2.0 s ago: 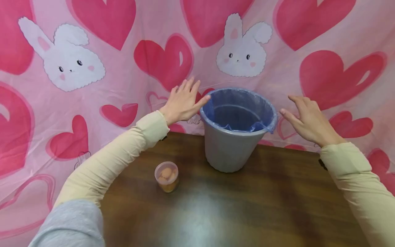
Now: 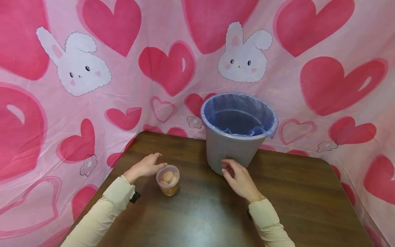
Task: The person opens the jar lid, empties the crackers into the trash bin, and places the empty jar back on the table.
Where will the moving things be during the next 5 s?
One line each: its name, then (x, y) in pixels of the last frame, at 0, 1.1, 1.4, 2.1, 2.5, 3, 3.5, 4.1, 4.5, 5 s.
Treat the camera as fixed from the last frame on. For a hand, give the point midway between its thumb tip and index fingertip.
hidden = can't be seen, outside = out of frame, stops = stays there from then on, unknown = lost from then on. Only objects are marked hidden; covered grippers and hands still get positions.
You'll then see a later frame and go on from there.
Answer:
left hand: (163, 161) (167, 172) (167, 172) (168, 173) (168, 172) (168, 172) (168, 172) (170, 173) (172, 174) (173, 175)
right hand: (222, 167) (181, 174) (178, 173) (173, 174) (173, 174) (173, 174) (173, 174) (174, 176) (176, 176) (178, 177)

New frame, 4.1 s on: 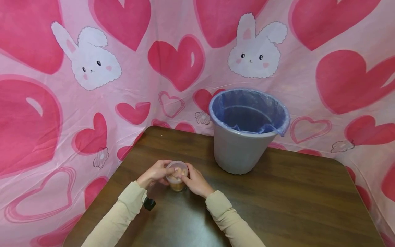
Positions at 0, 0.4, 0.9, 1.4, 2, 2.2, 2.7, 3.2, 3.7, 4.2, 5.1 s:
clear plastic jar of crackers: (177, 178) (179, 179) (181, 180) (184, 181) (187, 182) (188, 183) (192, 186) (196, 188) (199, 190) (203, 192) (213, 197)
round translucent jar lid: (177, 171) (178, 172) (180, 173) (183, 175) (187, 176) (188, 177) (191, 179) (195, 182) (199, 184) (203, 186) (213, 192)
left hand: (177, 168) (179, 169) (180, 171) (183, 172) (185, 174) (186, 175) (188, 177) (192, 179) (196, 182) (200, 183) (210, 189)
right hand: (181, 171) (182, 172) (184, 173) (187, 174) (191, 176) (192, 176) (194, 178) (198, 179) (202, 181) (206, 183) (215, 187)

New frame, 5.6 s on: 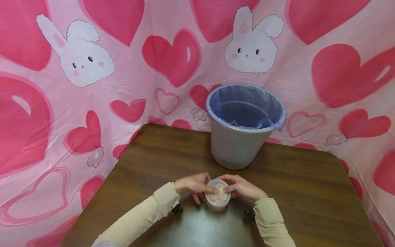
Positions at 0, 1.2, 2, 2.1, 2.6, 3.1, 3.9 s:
clear plastic jar of crackers: (217, 197) (229, 202) stops
round translucent jar lid: (217, 192) (230, 197) stops
left hand: (214, 190) (225, 195) (236, 204) (236, 206) stops
right hand: (219, 187) (234, 191) (238, 201) (236, 201) (232, 202) stops

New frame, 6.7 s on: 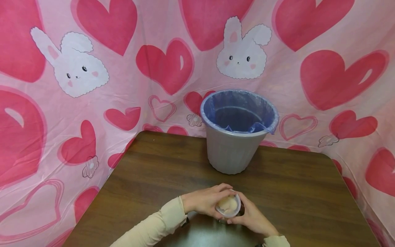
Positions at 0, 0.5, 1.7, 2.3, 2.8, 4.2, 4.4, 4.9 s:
left hand: (231, 209) (229, 209) (224, 204) (227, 205) (232, 208) (236, 212) (235, 212) (232, 211)

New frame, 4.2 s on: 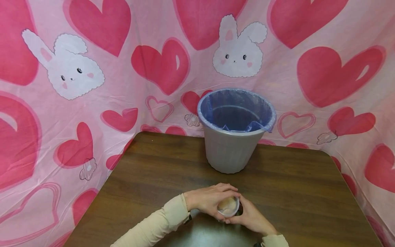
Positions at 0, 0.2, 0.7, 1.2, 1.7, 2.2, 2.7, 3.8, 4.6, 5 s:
left hand: (234, 211) (234, 211) (231, 211) (229, 209) (226, 208) (224, 206) (224, 204) (233, 211) (232, 211) (230, 210)

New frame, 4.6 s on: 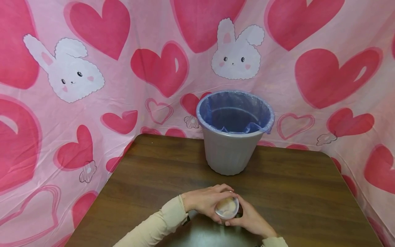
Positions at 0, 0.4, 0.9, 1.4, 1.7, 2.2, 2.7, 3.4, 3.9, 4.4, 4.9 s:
left hand: (231, 213) (229, 212) (227, 210) (225, 208) (223, 208) (227, 207) (232, 210) (232, 210) (229, 209) (226, 207) (223, 206)

